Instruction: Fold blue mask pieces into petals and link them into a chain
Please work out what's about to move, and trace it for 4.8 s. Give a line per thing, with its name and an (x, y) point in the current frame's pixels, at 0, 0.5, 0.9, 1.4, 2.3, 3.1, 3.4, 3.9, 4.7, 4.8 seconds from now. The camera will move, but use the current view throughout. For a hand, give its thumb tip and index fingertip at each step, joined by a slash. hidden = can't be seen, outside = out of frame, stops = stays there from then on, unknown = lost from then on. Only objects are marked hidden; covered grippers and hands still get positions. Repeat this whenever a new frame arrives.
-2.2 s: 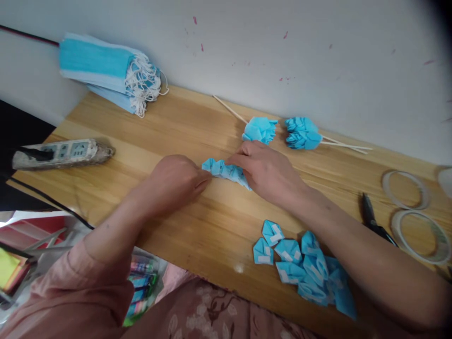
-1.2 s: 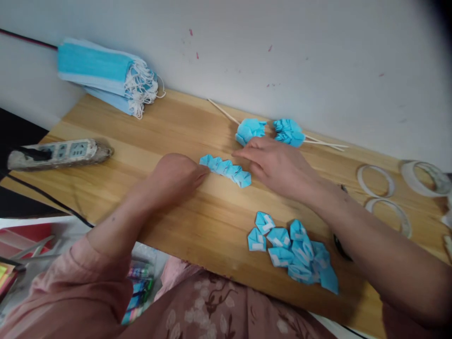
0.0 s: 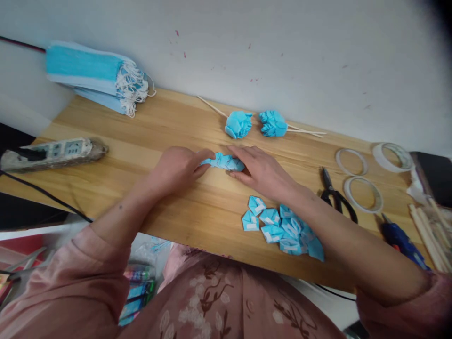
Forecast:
folded blue mask petal: (292, 227) (292, 227) (292, 227) (292, 227) (286, 188) (275, 175) (275, 177) (274, 174) (270, 179) (271, 180)
left hand: (204, 163)/(207, 158) (209, 172)/(209, 171) (205, 168)/(207, 165) (207, 157)/(210, 155) (293, 194)/(275, 194) (278, 181)/(267, 183) (279, 182)/(265, 185) (275, 180)/(261, 184) (275, 184)/(261, 187) (276, 187)/(261, 189)
right hand: (233, 170)/(224, 148) (246, 164)/(232, 163) (282, 154)/(263, 152) (304, 216)/(290, 208) (298, 190)/(290, 176) (285, 182)/(282, 160) (288, 176)/(282, 159) (292, 174)/(285, 157) (280, 181)/(277, 163) (280, 181)/(277, 163)

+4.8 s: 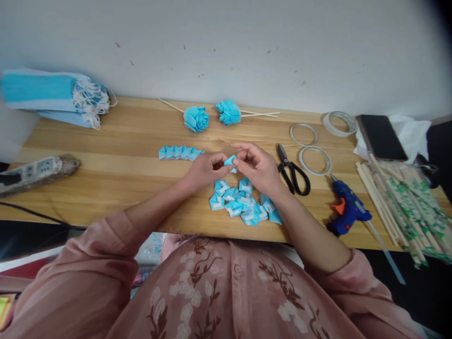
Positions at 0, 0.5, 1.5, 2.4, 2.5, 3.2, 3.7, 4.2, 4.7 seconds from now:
folded blue mask petal: (231, 163) (235, 165) (225, 156) (225, 155) (226, 155) (226, 154) (226, 156) (226, 155) (225, 149)
left hand: (231, 167)/(221, 172) (232, 167)/(224, 173) (229, 160)/(225, 164) (229, 159)/(225, 163) (229, 159)/(225, 163) (229, 159)/(224, 163) (229, 160)/(225, 164) (229, 161)/(225, 165) (228, 155)/(220, 159)
right hand: (233, 162)/(229, 147) (235, 157)/(232, 147) (234, 160)/(231, 162) (233, 159)/(230, 163) (233, 159)/(230, 162) (237, 158)/(233, 162) (235, 159)/(232, 163) (237, 159)/(233, 164) (247, 159)/(243, 165)

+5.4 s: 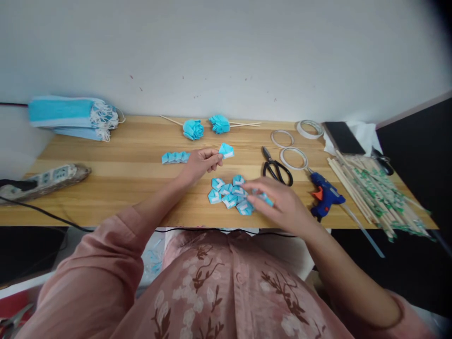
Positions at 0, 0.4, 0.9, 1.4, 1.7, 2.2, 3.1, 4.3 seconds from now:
right hand: (248, 197)/(241, 190) (221, 156)/(230, 159) (227, 151)/(228, 158) (229, 155)/(227, 159) (226, 158)/(224, 159) (226, 159)/(224, 161) stops

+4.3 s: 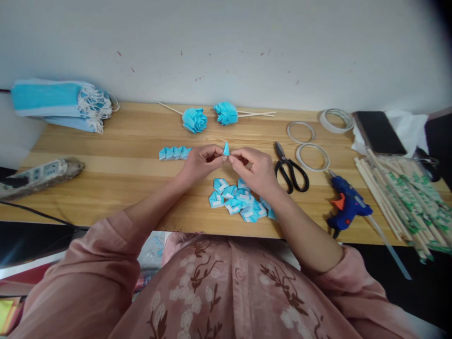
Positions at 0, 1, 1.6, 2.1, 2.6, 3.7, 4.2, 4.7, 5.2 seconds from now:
left hand: (234, 158)/(223, 162) (233, 157)/(218, 163) (228, 158)/(220, 164) (224, 154)/(218, 158) (227, 157)/(222, 160) stops
right hand: (230, 158)/(227, 162) (236, 152)/(228, 142) (231, 158)/(228, 140) (240, 151)/(238, 154) (231, 157)/(228, 159) stops

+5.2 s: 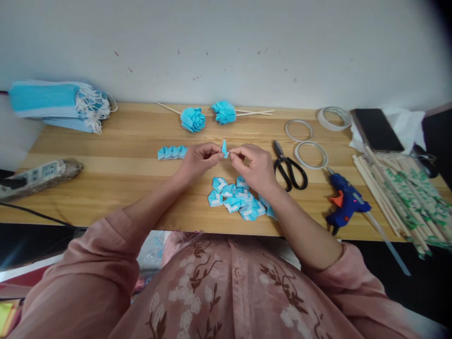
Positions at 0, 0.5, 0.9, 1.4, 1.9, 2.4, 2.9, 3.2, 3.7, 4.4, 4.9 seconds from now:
chain of linked blue petals: (176, 152) (176, 152) (176, 152) (176, 152) (176, 152) (181, 152) (186, 150) stops
folded blue mask petal: (225, 149) (225, 143) (234, 153) (237, 159) (237, 140) (216, 146) (216, 146) (210, 148) stops
white tape backing strip: hidden (258, 181) (260, 264) hidden hidden hidden hidden hidden hidden hidden hidden
left hand: (227, 156)/(221, 159) (221, 150)/(215, 153) (228, 161)/(222, 160) (230, 165)/(225, 166) (190, 117)/(190, 125) (185, 164)/(188, 165) (198, 167)/(199, 160) (201, 171)/(199, 160) (201, 171)/(200, 159) (200, 170)/(202, 161) (202, 170)/(207, 160)
right hand: (232, 156)/(228, 160) (268, 184)/(265, 193) (260, 254)/(250, 246) (252, 160)/(248, 160) (242, 144)/(246, 149) (219, 150)/(227, 153) (221, 148)/(228, 153) (217, 150)/(224, 154) (216, 150)/(222, 154) stops

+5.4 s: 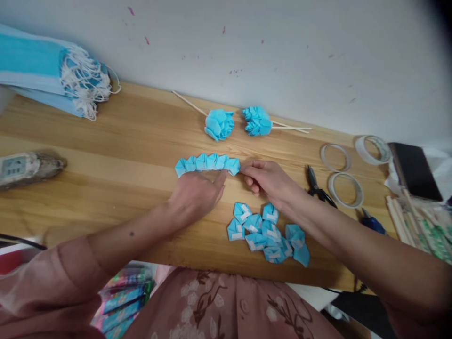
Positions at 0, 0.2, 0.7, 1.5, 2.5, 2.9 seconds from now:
left hand: (219, 186)/(222, 172) (218, 186)/(222, 171) (218, 185)/(223, 172) (216, 185)/(221, 172) (199, 165)/(198, 154) (183, 168)/(184, 145)
right hand: (241, 171)/(246, 178) (242, 171)/(247, 178) (251, 163)/(248, 162) (243, 163)/(225, 168) (239, 172)/(236, 145) (223, 172)/(221, 140)

